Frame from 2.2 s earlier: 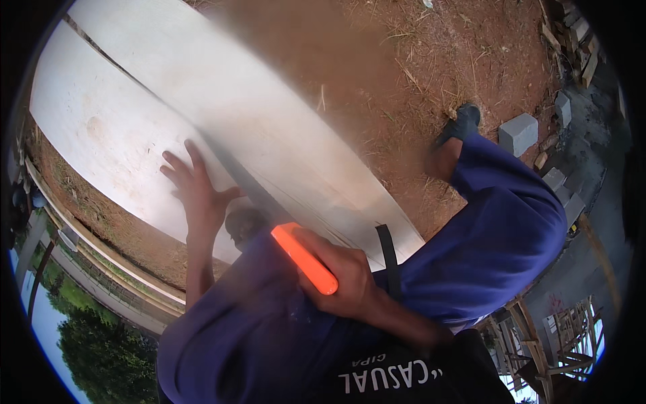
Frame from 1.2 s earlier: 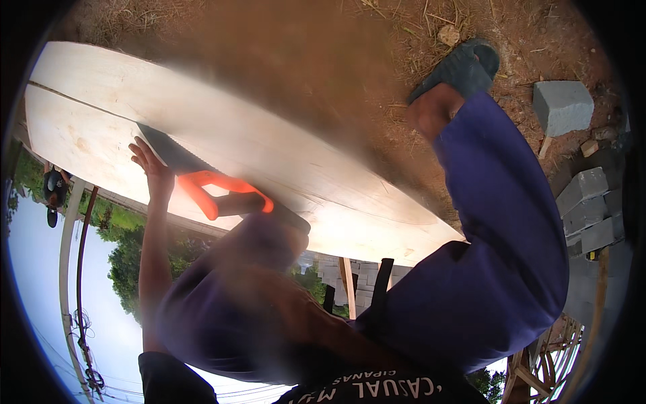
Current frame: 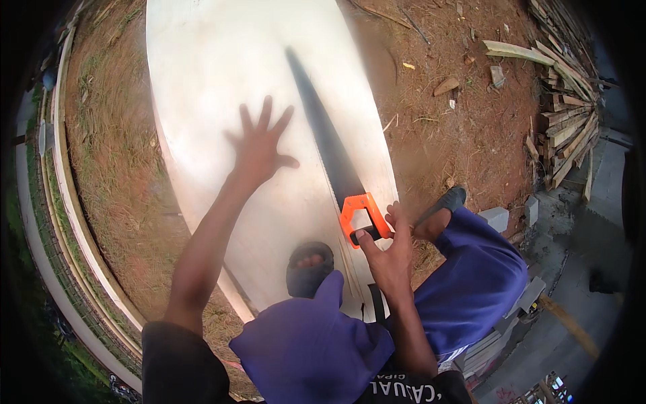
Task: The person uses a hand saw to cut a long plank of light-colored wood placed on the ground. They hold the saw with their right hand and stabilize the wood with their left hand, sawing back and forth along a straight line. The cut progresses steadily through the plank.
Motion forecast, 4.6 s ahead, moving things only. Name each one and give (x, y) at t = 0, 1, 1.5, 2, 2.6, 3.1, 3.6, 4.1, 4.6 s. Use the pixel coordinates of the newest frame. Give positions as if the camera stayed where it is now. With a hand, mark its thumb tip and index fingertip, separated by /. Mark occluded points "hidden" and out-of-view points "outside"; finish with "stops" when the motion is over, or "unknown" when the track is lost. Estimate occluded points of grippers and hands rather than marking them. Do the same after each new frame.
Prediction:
hand saw with orange handle: (346, 184) (350, 182) (360, 230) (360, 241) (329, 149) (319, 119) (331, 173) (354, 247) (313, 116)
left hand: (294, 164)/(289, 109) (267, 196)/(262, 187) (276, 202)/(274, 192) (296, 162)/(289, 132) (299, 152)/(293, 125) (301, 155)/(296, 128) (300, 155)/(295, 128) (300, 156)/(293, 129) (302, 152)/(297, 124)
right hand: (364, 235)/(398, 206) (360, 237)/(372, 208) (375, 290)/(386, 254) (371, 302)/(381, 269) (342, 194)/(338, 180) (326, 168)/(323, 159) (333, 205)/(335, 190) (363, 287)/(368, 255) (309, 155)/(315, 164)

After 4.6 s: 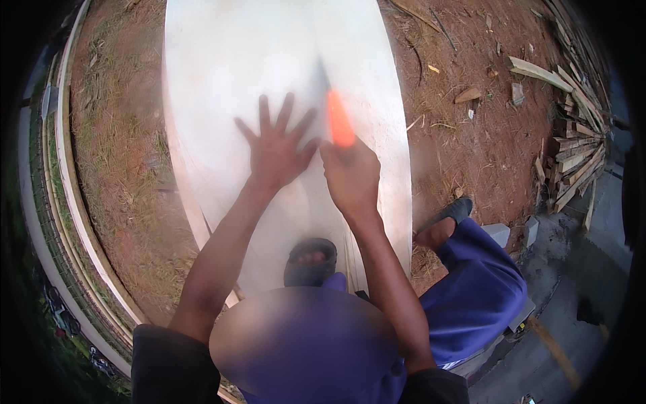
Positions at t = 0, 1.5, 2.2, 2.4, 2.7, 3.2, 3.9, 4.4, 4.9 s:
hand saw with orange handle: (334, 103) (366, 201) (373, 247) (346, 115) (370, 214) (350, 147) (369, 241) (358, 186) (342, 125)
right hand: (327, 144)/(332, 155) (369, 261)/(369, 254) (377, 311)/(378, 298) (350, 163)/(351, 178) (372, 271)/(372, 272) (354, 199)/(355, 212) (370, 284)/(369, 289) (360, 237)/(361, 246) (340, 178)/(343, 191)

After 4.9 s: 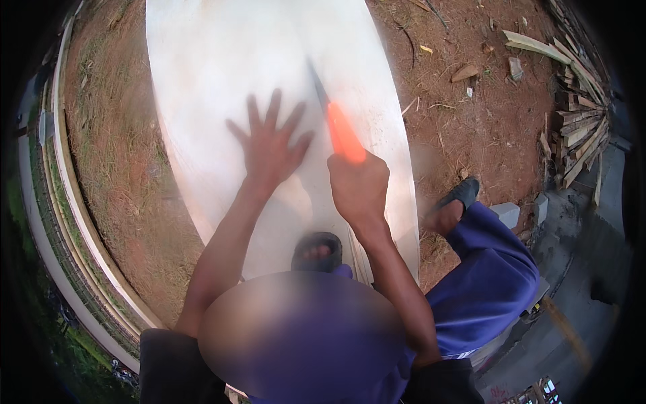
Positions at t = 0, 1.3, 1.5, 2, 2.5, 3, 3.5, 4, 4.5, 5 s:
hand saw with orange handle: (334, 114) (367, 219) (358, 191) (376, 247) (378, 242) (370, 205) (353, 163) (338, 119) (339, 104) (343, 122)
right hand: (337, 169)/(342, 183) (371, 269)/(372, 276) (360, 232)/(360, 241) (379, 293)/(379, 286) (382, 285)/(382, 290) (375, 259)/(377, 270) (361, 212)/(365, 227) (347, 171)/(351, 186) (343, 152)/(347, 166) (348, 172)/(352, 185)

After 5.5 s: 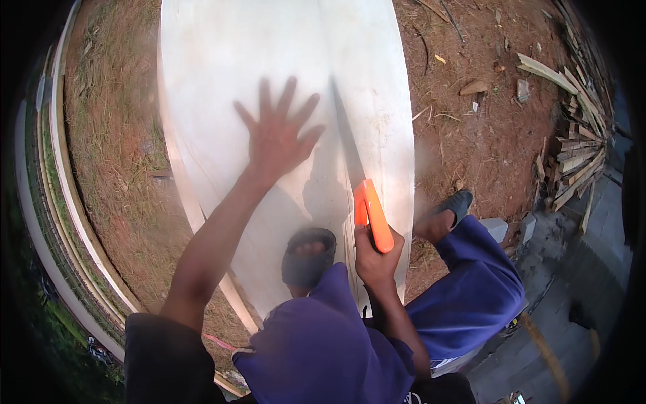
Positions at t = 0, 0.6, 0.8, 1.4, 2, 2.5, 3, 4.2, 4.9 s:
hand saw with orange handle: (359, 179) (356, 120) (357, 156) (364, 187) (367, 212) (358, 169) (352, 128) (365, 243) (371, 254)
right hand: (358, 226)/(359, 232) (353, 160)/(354, 175) (360, 210)/(361, 221) (364, 237)/(364, 244) (368, 263)/(368, 267) (361, 223)/(362, 235) (343, 188)/(346, 197) (361, 279)/(364, 267) (375, 304)/(376, 306)

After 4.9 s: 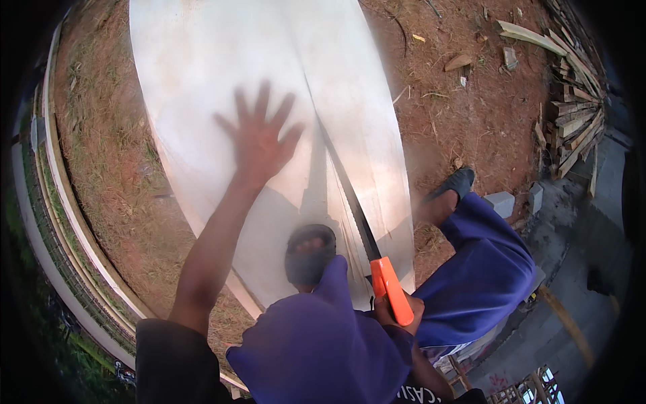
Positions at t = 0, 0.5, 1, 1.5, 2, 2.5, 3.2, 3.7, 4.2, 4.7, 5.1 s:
hand saw with orange handle: (369, 244) (374, 252) (372, 243) (361, 212) (344, 185) (337, 154) (372, 263) (366, 240) (361, 220) (347, 182) (340, 132)
right hand: (378, 294)/(380, 296) (381, 296)/(380, 295) (381, 295)/(381, 299) (367, 262)/(369, 267) (342, 231)/(342, 231) (338, 201)/(341, 207) (377, 309)/(379, 313) (371, 286)/(374, 289) (365, 272)/(368, 276) (353, 228)/(355, 234) (341, 166)/(346, 175)

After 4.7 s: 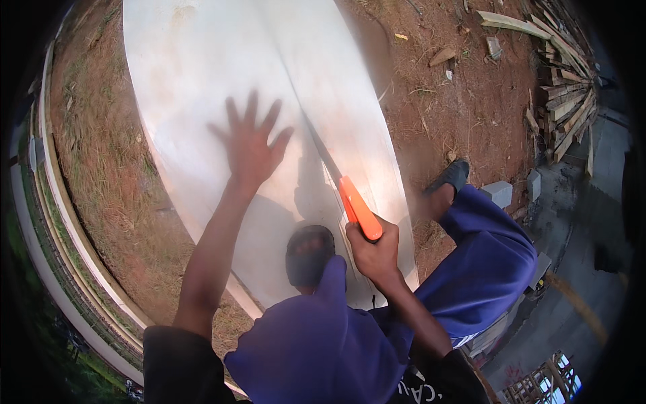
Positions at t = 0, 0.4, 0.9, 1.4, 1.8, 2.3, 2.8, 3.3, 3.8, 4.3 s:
hand saw with orange handle: (341, 181) (331, 133) (337, 168) (346, 194) (371, 262) (374, 257) (364, 240) (352, 221) (338, 174) (333, 148)
right hand: (350, 225)/(352, 232) (334, 166)/(340, 175) (344, 208)/(346, 215) (351, 239)/(357, 244) (377, 304)/(384, 309) (381, 304)/(383, 302) (370, 286)/(374, 288) (354, 268)/(359, 266) (345, 216)/(347, 221) (339, 186)/(342, 193)

